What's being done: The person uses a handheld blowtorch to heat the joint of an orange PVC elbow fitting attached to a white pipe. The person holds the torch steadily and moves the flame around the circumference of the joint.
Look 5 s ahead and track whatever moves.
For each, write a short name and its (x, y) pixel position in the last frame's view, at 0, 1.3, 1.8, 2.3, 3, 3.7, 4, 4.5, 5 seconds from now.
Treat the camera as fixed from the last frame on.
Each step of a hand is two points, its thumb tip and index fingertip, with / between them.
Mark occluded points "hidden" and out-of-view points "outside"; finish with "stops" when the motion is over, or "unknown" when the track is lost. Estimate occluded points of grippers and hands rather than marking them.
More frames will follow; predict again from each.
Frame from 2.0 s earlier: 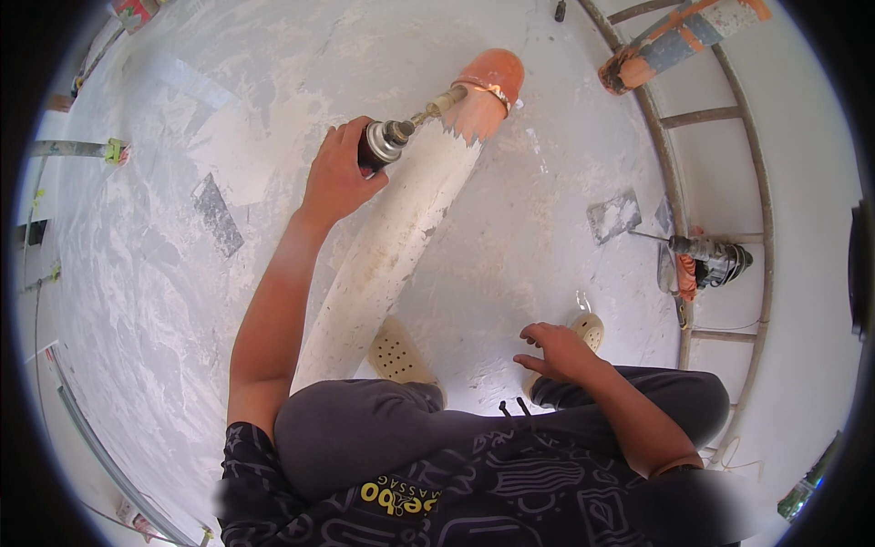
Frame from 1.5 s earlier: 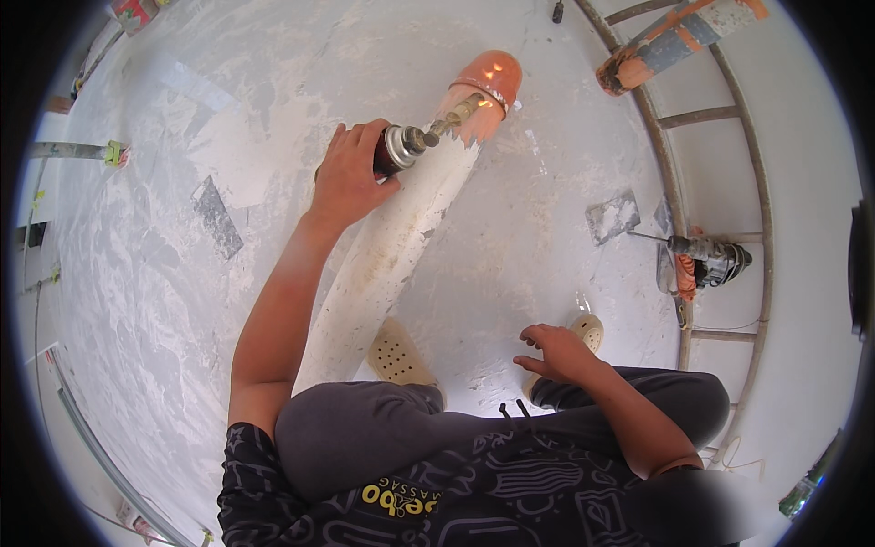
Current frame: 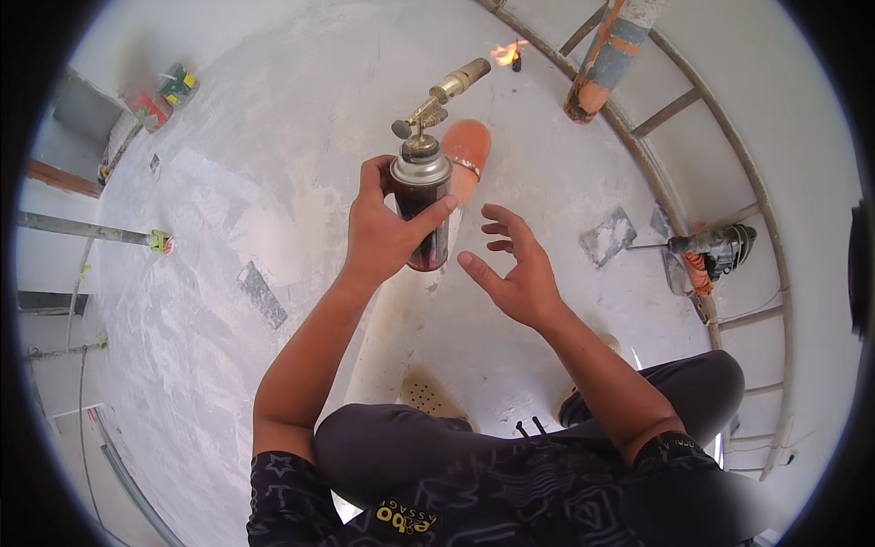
gas canister blowtorch: (422, 185) (481, 257) (482, 265) (486, 276) (491, 253) (488, 239) (486, 237) (484, 226) (485, 238)
white pipe with orange elbow: (403, 301) (403, 301) (403, 301) (403, 301) (394, 309) (380, 348) stops
left hand: (449, 203)/(398, 163) (529, 413)/(547, 368) (570, 390)/(572, 364) (571, 362)/(558, 320) (399, 380)/(350, 344) (637, 399)/(623, 347) (615, 421)/(601, 391) (611, 417)/(603, 391) (606, 434)/(608, 406)
right hand: (466, 264)/(490, 213) (476, 279)/(493, 245) (474, 289)/(489, 259) (470, 293)/(493, 265) (480, 270)/(497, 234) (476, 251)/(489, 218) (473, 247)/(489, 216) (470, 238)/(486, 208) (471, 252)/(487, 219)

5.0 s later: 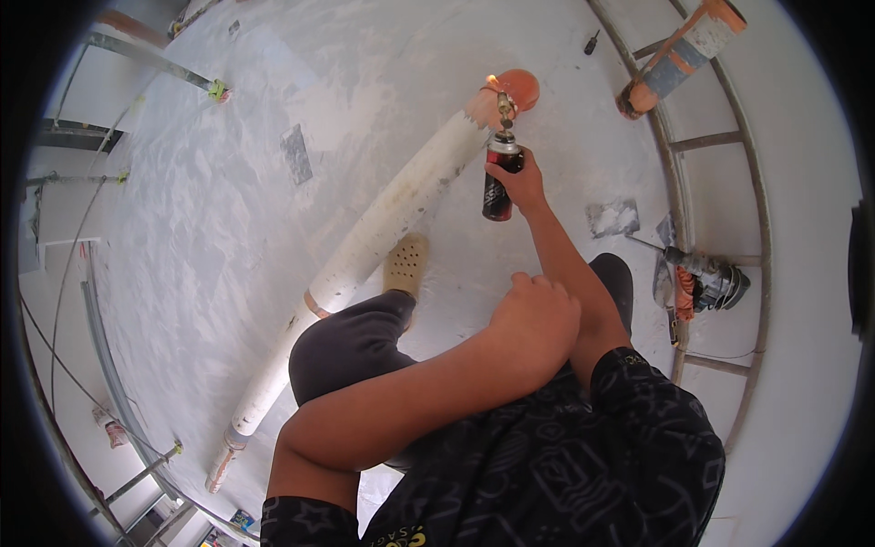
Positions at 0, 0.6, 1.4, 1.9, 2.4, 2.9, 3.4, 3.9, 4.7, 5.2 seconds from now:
gas canister blowtorch: (503, 161) (506, 154) (490, 159) (499, 152) (491, 144) (481, 148) (508, 152) (513, 171) (512, 181) (487, 160)
white pipe with orange elbow: (380, 230) (380, 230) (380, 230) (380, 230) (380, 230) (380, 230) (380, 230) (404, 201) (430, 202) (433, 204)
left hand: (540, 337)/(550, 312) (542, 337)/(549, 312) (535, 340)/(545, 311) (537, 337)/(547, 309) (544, 338)/(552, 310) (541, 337)/(549, 310) (463, 267)/(454, 229) (394, 209)/(390, 198) (426, 244)/(398, 206) (426, 243)/(401, 210)
right hand: (487, 166)/(511, 149) (488, 159)/(513, 142) (472, 165)/(500, 145) (480, 157)/(509, 140) (473, 147)/(504, 130) (463, 153)/(494, 134) (490, 155)/(518, 142) (497, 174)/(525, 159) (494, 184)/(526, 171) (470, 157)/(504, 159)

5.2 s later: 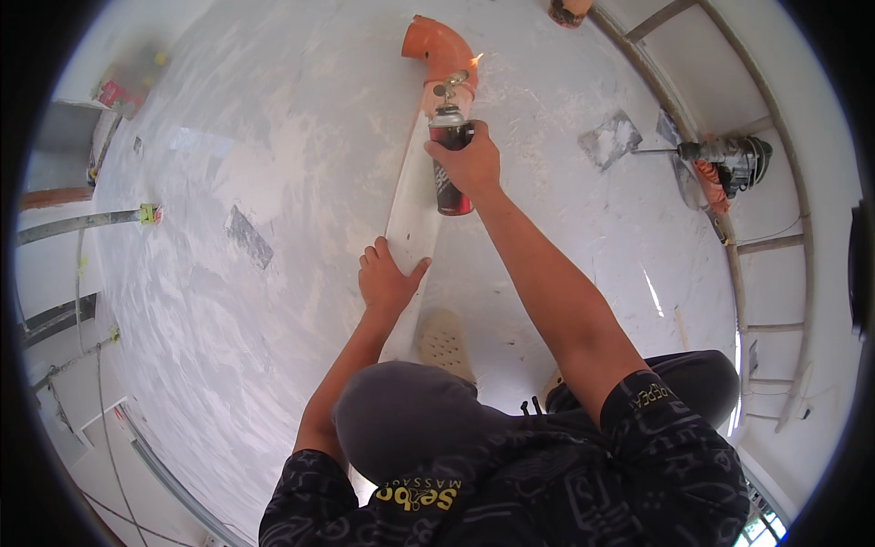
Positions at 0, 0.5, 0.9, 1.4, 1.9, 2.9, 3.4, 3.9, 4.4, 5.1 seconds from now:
gas canister blowtorch: (448, 141) (411, 123) (391, 126) (365, 112) (364, 118) (369, 128) (373, 124) (368, 126) (365, 134) (364, 139)
white pipe with orange elbow: (413, 222) (412, 228) (408, 239) stops
left hand: (427, 265)/(382, 243) (423, 265)/(380, 239) (396, 164)/(371, 126) (376, 128)/(352, 106) (376, 131)/(350, 112) (380, 140)/(355, 123) (387, 137)/(361, 120) (380, 140)/(355, 121) (377, 150)/(353, 127) (375, 157)/(352, 130)
right hand: (426, 148)/(466, 130) (385, 126)/(433, 117) (363, 132)/(411, 119) (640, 285)/(650, 252) (722, 314)/(722, 311) (718, 313)/(718, 310) stops

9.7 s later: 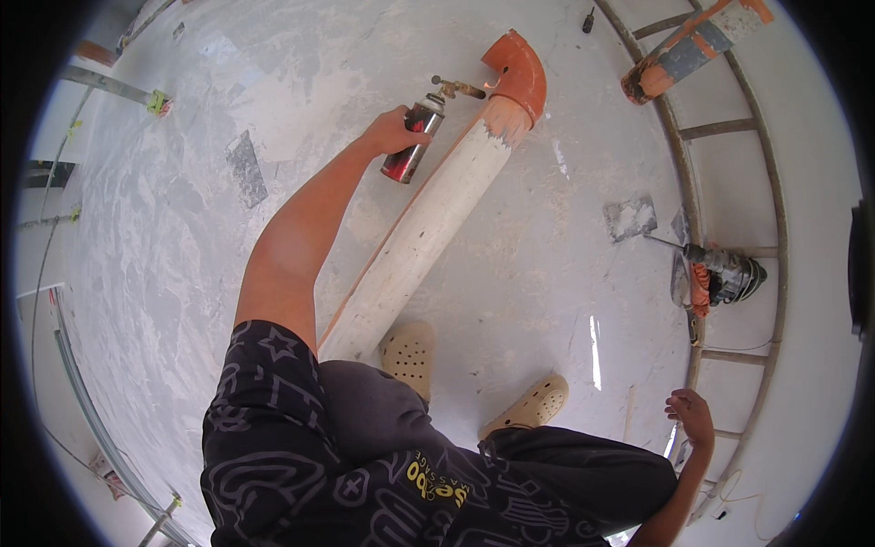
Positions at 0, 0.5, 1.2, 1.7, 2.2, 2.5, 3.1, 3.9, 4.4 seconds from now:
gas canister blowtorch: (420, 126) (420, 120) (423, 115) (427, 110) (431, 109) (432, 110) (434, 110) (441, 108) (448, 107)
left hand: (428, 141)/(408, 117) (428, 136)/(409, 110) (432, 132)/(412, 103) (434, 131)/(417, 100) (437, 130)/(420, 98) (438, 131)/(421, 99) (438, 133)/(423, 99) (445, 133)/(430, 96) (449, 134)/(434, 96)

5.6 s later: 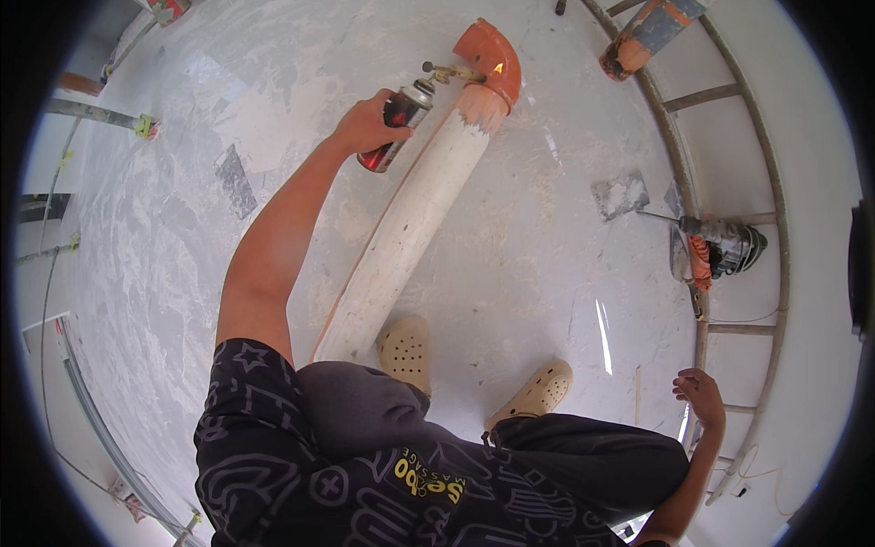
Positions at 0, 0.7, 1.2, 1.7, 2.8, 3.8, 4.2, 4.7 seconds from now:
gas canister blowtorch: hidden (400, 114) (391, 119) (392, 124) (393, 129) (486, 130) (520, 177) (508, 156)

